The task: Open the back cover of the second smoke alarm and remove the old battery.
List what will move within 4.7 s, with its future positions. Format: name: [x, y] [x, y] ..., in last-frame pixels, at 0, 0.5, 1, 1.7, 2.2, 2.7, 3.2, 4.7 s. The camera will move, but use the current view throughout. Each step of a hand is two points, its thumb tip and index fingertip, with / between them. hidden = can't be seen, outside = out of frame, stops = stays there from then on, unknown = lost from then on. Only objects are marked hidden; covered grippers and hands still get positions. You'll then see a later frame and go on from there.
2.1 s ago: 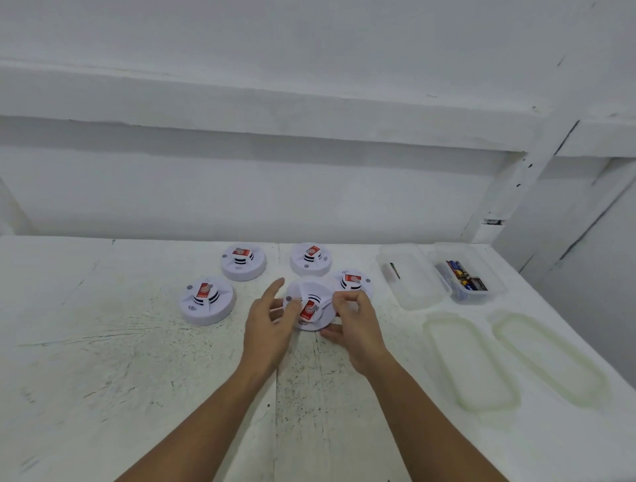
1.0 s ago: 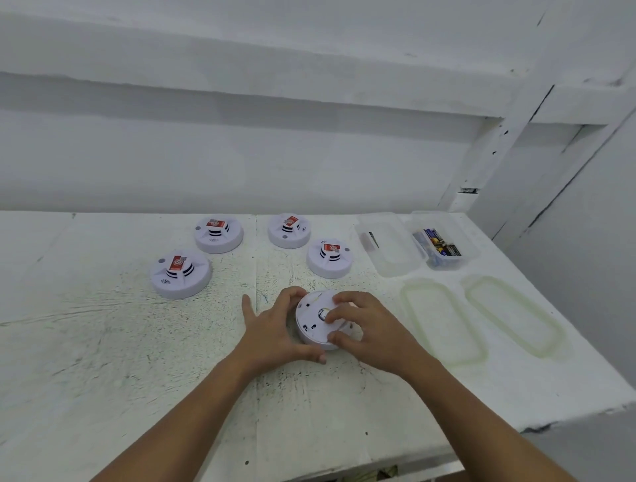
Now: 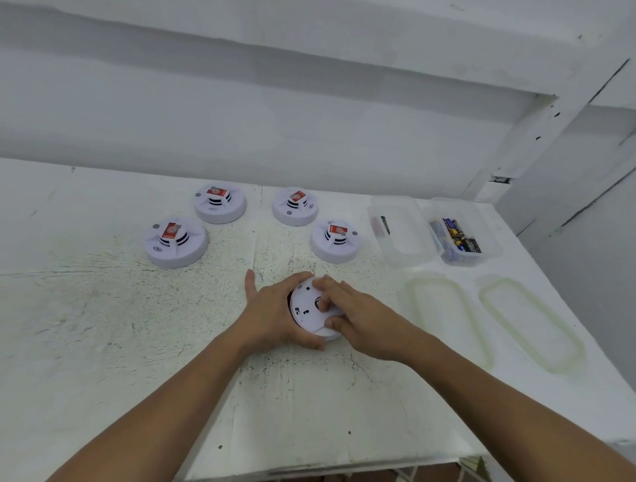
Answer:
round white smoke alarm: [315, 309] [329, 311] [343, 317] [349, 312] [351, 315] [342, 313] [334, 309] [330, 310]
flat white back cover: [317, 305] [339, 312] [360, 316] [377, 313] [385, 318] [401, 278] [379, 280] [406, 275]
left hand: [332, 344]/[316, 271] [344, 340]/[329, 277] [364, 339]/[352, 286] [364, 349]/[349, 284] [366, 351]/[353, 296] [362, 354]/[332, 284] [360, 353]/[318, 270] [352, 331]/[333, 277]
right hand: [326, 315]/[313, 290] [344, 317]/[319, 280] [363, 337]/[326, 291] [352, 322]/[331, 291] [351, 326]/[334, 293] [364, 281]/[370, 252] [359, 301]/[367, 282] [324, 295]/[327, 288]

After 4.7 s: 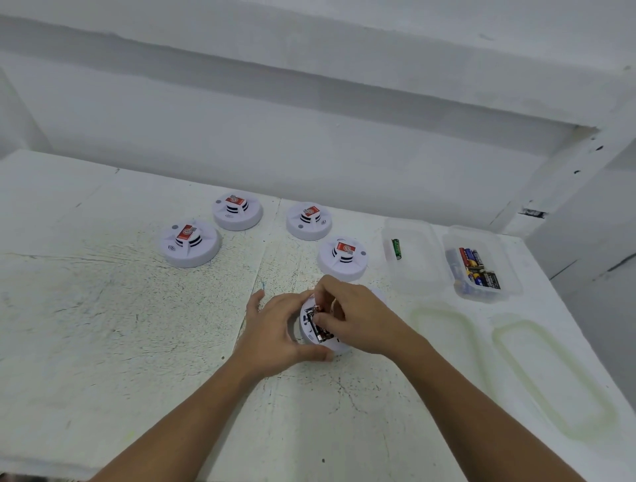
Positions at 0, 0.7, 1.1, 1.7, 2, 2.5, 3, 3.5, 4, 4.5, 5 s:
round white smoke alarm: [320, 328] [332, 321] [333, 320] [332, 319] [332, 319] [324, 320] [321, 322] [318, 321] [323, 322] [329, 322] [334, 321]
black AA battery: [320, 321] [402, 236] [410, 250] [404, 246] stops
black AA battery: [313, 326] [313, 326] [313, 326] [313, 326] [313, 326] [313, 326] [313, 326] [319, 328] [326, 333] [326, 311] [411, 227]
left hand: [339, 353]/[328, 294] [341, 358]/[323, 290] [342, 358]/[326, 296] [342, 357]/[330, 294] [340, 358]/[325, 295] [339, 358]/[325, 292] [339, 363]/[326, 294] stops
right hand: [316, 311]/[320, 304] [403, 231]/[407, 223] [423, 249]/[414, 235] [415, 235]/[413, 236] [422, 225]/[414, 227] [333, 321]/[322, 320] [334, 337]/[334, 339] [334, 334]/[326, 328] [343, 329]/[321, 331] [332, 314]/[326, 314] [412, 232]/[416, 237]

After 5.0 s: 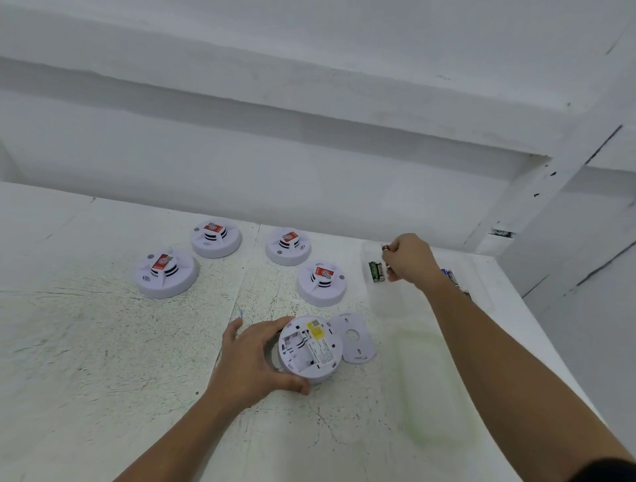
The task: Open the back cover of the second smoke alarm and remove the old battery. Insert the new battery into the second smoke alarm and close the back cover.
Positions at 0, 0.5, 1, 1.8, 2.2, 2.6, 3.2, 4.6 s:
black AA battery: [386, 250] [388, 262] [390, 273] stops
black AA battery with white lettering: hidden hidden hidden hidden hidden [392, 276] [306, 342] [295, 356]
left hand: [318, 396]/[302, 324] [318, 395]/[303, 324] [317, 393]/[302, 325] [321, 398]/[305, 325] [323, 396]/[305, 326] [321, 397]/[304, 323] [319, 395]/[306, 325] [306, 379]/[298, 315]
right hand: [387, 255]/[391, 261] [395, 263]/[387, 261] [405, 243]/[403, 251] [465, 289]/[463, 286] [463, 285]/[460, 285] [393, 274]/[398, 267] [306, 346]/[308, 336] [304, 361]/[295, 346]

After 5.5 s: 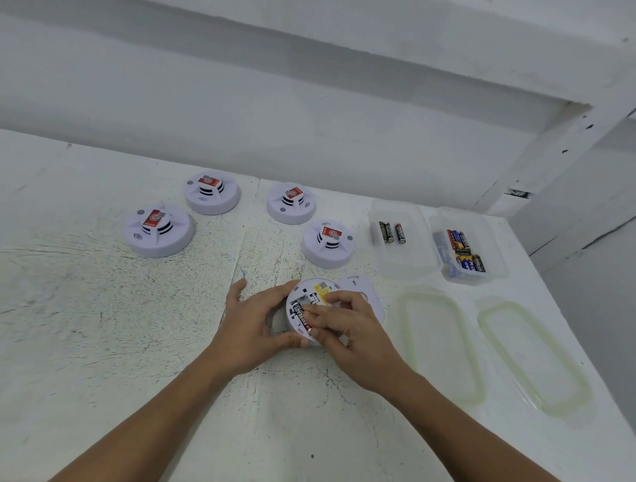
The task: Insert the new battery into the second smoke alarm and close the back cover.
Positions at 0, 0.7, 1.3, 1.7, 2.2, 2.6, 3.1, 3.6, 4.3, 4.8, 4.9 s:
round white smoke alarm: [312, 309] [319, 313] [326, 312] [325, 312] [325, 313] [320, 317] [314, 315] [314, 317] [314, 315] stops
blue and yellow AA battery: hidden hidden hidden hidden [431, 221] [322, 300] [315, 311] stops
left hand: [319, 343]/[309, 280] [320, 347]/[313, 281] [323, 345]/[313, 281] [323, 344]/[312, 281] [328, 348]/[314, 282] [334, 355]/[314, 275] [333, 348]/[308, 273] [331, 343]/[305, 276] stops
right hand: [312, 324]/[301, 309] [319, 302]/[309, 300] [470, 251]/[463, 251] [466, 256]/[453, 256] [428, 218]/[430, 207] [315, 289]/[320, 279] [309, 302]/[312, 295] [306, 315]/[312, 304] [303, 301]/[310, 291] [306, 296]/[318, 272] [306, 296]/[317, 273]

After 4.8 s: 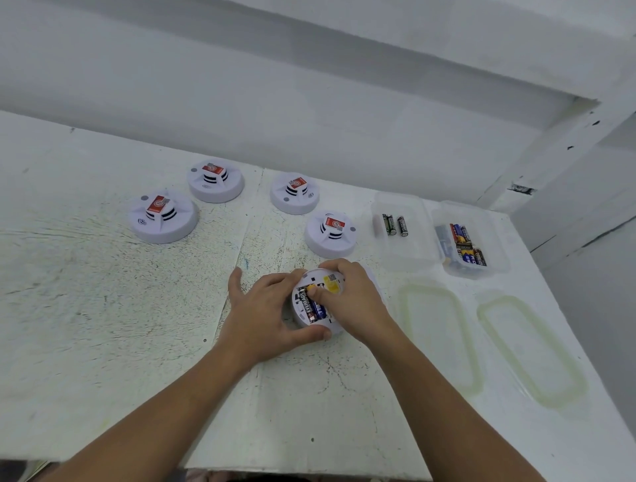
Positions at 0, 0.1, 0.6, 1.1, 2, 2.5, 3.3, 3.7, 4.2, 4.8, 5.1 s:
round white smoke alarm: [317, 300] [317, 301] [320, 302] [323, 307] [318, 315] [316, 318] [311, 317] [311, 317] [310, 315] [313, 316] [318, 315]
flat white back cover: [371, 278] [370, 279] [364, 282] [359, 285] [357, 275] [321, 312] [313, 314] [313, 314] [313, 312] [316, 313] [321, 314]
left hand: [333, 329]/[307, 269] [332, 329]/[306, 268] [332, 335]/[310, 266] [332, 340]/[313, 272] [322, 364]/[314, 272] [322, 366]/[314, 278] [321, 363]/[312, 276] [321, 362]/[312, 277] [322, 361]/[311, 281] [323, 358]/[312, 285] [327, 347]/[313, 286]
right hand: [309, 285]/[320, 262] [308, 285]/[320, 262] [326, 291]/[324, 262] [366, 295]/[369, 313] [350, 284]/[357, 282] [327, 328]/[324, 313] [327, 322]/[309, 292] [315, 323]/[307, 289] [313, 325]/[308, 287] [323, 326]/[313, 304] [334, 346]/[324, 301]

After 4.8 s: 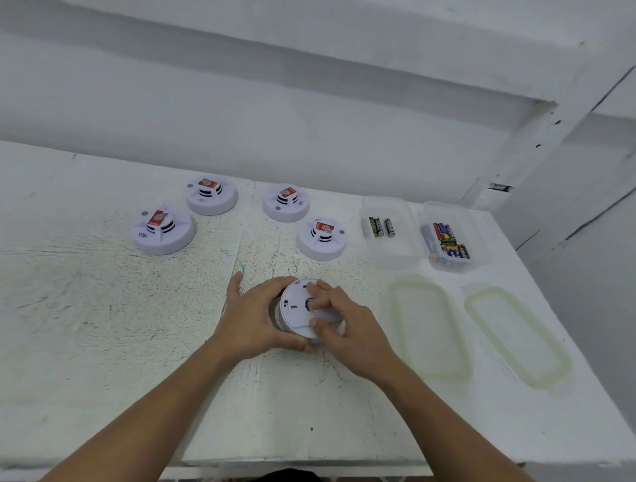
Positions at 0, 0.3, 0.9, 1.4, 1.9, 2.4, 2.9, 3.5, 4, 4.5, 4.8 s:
round white smoke alarm: [307, 311] [311, 309] [312, 277] [309, 286] [309, 286] [309, 287] [309, 287] [304, 287] stops
left hand: [318, 349]/[305, 282] [320, 338]/[305, 283] [287, 285]/[290, 269] [283, 294]/[282, 289] [283, 295]/[282, 290] [283, 296]/[282, 292] [285, 296]/[286, 294] [277, 287]/[278, 262] [274, 287]/[277, 264] [278, 295]/[278, 265] [283, 301]/[282, 266]
right hand: [317, 320]/[306, 300] [328, 339]/[316, 296] [334, 275]/[328, 270] [333, 285]/[323, 285] [333, 285]/[325, 285] [333, 286]/[324, 285] [333, 287]/[324, 287] [324, 295]/[323, 276] [324, 296]/[323, 278] [324, 297]/[323, 280] [323, 299]/[329, 267]

